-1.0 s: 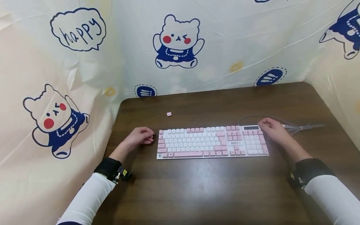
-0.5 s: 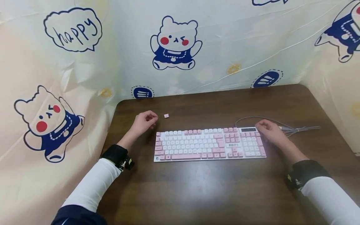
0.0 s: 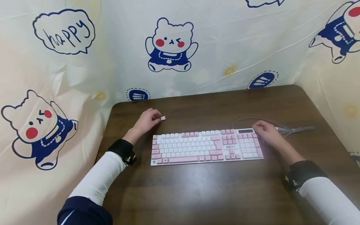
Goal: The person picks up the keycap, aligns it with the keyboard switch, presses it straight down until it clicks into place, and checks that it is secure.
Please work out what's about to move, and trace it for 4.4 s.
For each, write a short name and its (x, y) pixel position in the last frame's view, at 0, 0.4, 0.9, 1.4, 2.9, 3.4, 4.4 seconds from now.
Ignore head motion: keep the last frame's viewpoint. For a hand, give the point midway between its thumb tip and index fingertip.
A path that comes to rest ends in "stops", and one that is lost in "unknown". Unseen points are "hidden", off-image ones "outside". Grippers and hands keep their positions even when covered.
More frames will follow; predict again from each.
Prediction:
small pink keycap: (163, 118) (164, 118) (164, 119) (162, 122) (151, 161) stops
left hand: (155, 118) (159, 118) (158, 119) (157, 122) (145, 163) (146, 163) (146, 158)

